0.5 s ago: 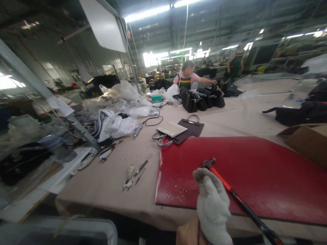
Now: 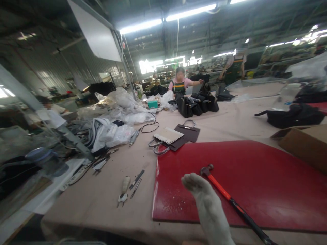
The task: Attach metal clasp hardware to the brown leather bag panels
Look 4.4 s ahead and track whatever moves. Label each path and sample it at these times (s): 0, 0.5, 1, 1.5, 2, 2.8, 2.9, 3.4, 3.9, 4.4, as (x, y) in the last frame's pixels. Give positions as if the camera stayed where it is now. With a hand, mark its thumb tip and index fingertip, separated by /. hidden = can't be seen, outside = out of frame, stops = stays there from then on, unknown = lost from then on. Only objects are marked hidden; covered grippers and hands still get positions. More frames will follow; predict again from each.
claw hammer with orange and black handle: (227, 196) (227, 196) (227, 196) (227, 196) (227, 196) (221, 184) (224, 184) (229, 192) stops
brown leather bag panel with handle: (169, 135) (169, 135) (169, 135) (169, 135) (167, 123) (178, 184) stops
right hand: (202, 192)/(192, 178) (205, 187)/(211, 177) (204, 188)/(213, 173) unknown

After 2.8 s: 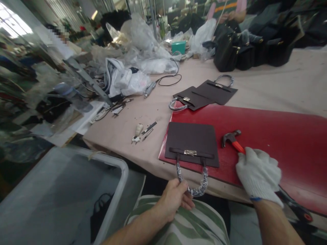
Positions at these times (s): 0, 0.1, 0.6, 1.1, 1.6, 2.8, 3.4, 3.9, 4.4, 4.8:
claw hammer with orange and black handle: (246, 156) (251, 157) (263, 168) stops
white tape-wrapped punch tool: (138, 132) (138, 132) (138, 132) (138, 132) (137, 130) (165, 137) (175, 147) (173, 146) (171, 146) (166, 148)
brown leather bag panel with handle: (192, 143) (191, 143) (195, 144) (194, 145) (194, 144) (195, 146) (198, 156) (199, 158) (199, 160) (201, 158)
left hand: (191, 179)/(188, 187) (191, 179)/(188, 188) (193, 187)/(191, 197) (136, 132)/(134, 134) (139, 132)/(136, 136) (173, 140)/(171, 141) (182, 152)/(176, 151) (179, 152)/(177, 148) (177, 152)/(175, 150) (171, 154)/(171, 151)
right hand: (240, 153)/(244, 150) (245, 153)/(251, 151) (187, 162)/(190, 147) (187, 159)/(190, 147) (191, 162)/(191, 151) unknown

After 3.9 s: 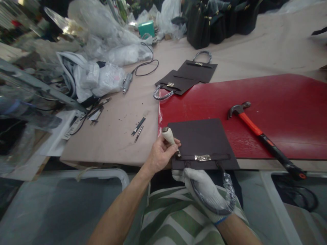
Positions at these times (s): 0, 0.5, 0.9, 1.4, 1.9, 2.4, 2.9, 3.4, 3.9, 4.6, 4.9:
white tape-wrapped punch tool: (170, 139) (168, 139) (164, 143) (164, 143) (164, 141) (163, 141) (162, 135) (164, 135) (162, 133) (168, 128) (172, 135)
brown leather bag panel with handle: (201, 144) (203, 145) (203, 142) (201, 142) (201, 143) (198, 137) (196, 132) (196, 131) (198, 131) (195, 125) (196, 128)
left hand: (179, 144)/(175, 140) (177, 144)/(173, 142) (172, 149)/(170, 145) (172, 151)/(173, 147) (174, 147)/(173, 145) (171, 147)/(173, 144) (170, 141)/(172, 138) (171, 142)/(173, 138) (169, 139)/(172, 137) (172, 135)/(174, 131) (174, 142)/(177, 136)
right hand: (183, 168)/(178, 159) (186, 161)/(184, 157) (186, 165)/(185, 157) (183, 163)/(183, 160) (182, 165)/(182, 165) (178, 162)/(180, 166) (178, 153)/(178, 152) (178, 150)/(176, 140) (178, 153)/(179, 156) (176, 147)/(176, 149) (186, 151)/(182, 152)

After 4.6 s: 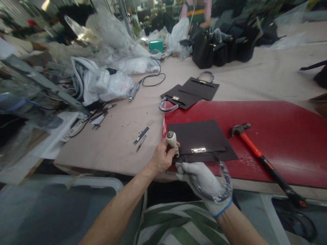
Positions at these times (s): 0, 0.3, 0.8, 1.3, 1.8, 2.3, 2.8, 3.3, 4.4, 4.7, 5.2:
claw hammer with orange and black handle: (260, 156) (260, 156) (260, 156) (266, 155) (283, 151) (267, 163) (265, 167) stops
white tape-wrapped punch tool: (173, 142) (176, 149) (178, 152) (180, 151) (181, 150) (179, 152) (179, 164) (189, 151) (194, 154) (190, 154) (187, 150)
brown leather bag panel with handle: (199, 141) (199, 143) (197, 144) (197, 144) (197, 144) (197, 144) (198, 142) (194, 157) (193, 163) (188, 161) (185, 158)
left hand: (176, 149)/(178, 145) (177, 156)/(180, 150) (180, 157)/(182, 153) (180, 158)/(182, 153) (180, 158)/(182, 153) (180, 158)/(182, 154) (182, 162)/(183, 156) (199, 160)/(196, 154) (206, 165)/(203, 160) (202, 164)/(200, 159) (199, 159)/(197, 155)
right hand: (181, 163)/(180, 164) (189, 167)/(184, 167) (243, 185)/(242, 186) unknown

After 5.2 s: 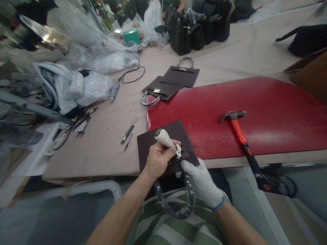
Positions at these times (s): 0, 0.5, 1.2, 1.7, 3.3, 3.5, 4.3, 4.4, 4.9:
claw hammer with orange and black handle: (244, 142) (244, 142) (244, 142) (244, 142) (272, 151) (258, 147) (232, 140) stops
white tape-wrapped punch tool: (167, 140) (164, 136) (169, 135) (172, 138) (182, 149) (179, 151) (179, 146) (160, 135) (109, 141)
brown leather bag panel with handle: (167, 148) (165, 146) (162, 144) (161, 142) (157, 144) (157, 144) (158, 141) stops
left hand: (177, 147)/(178, 144) (176, 143)/(176, 141) (178, 144)/(178, 140) (177, 145)/(179, 140) (181, 153)/(184, 148) (180, 153)/(183, 147) (182, 148)/(182, 144) (168, 139)/(168, 138) (113, 146)/(112, 148)
right hand: (180, 160)/(177, 157) (180, 160)/(182, 167) (177, 155)/(180, 161) (175, 155)/(177, 160) (236, 167)/(243, 171) unknown

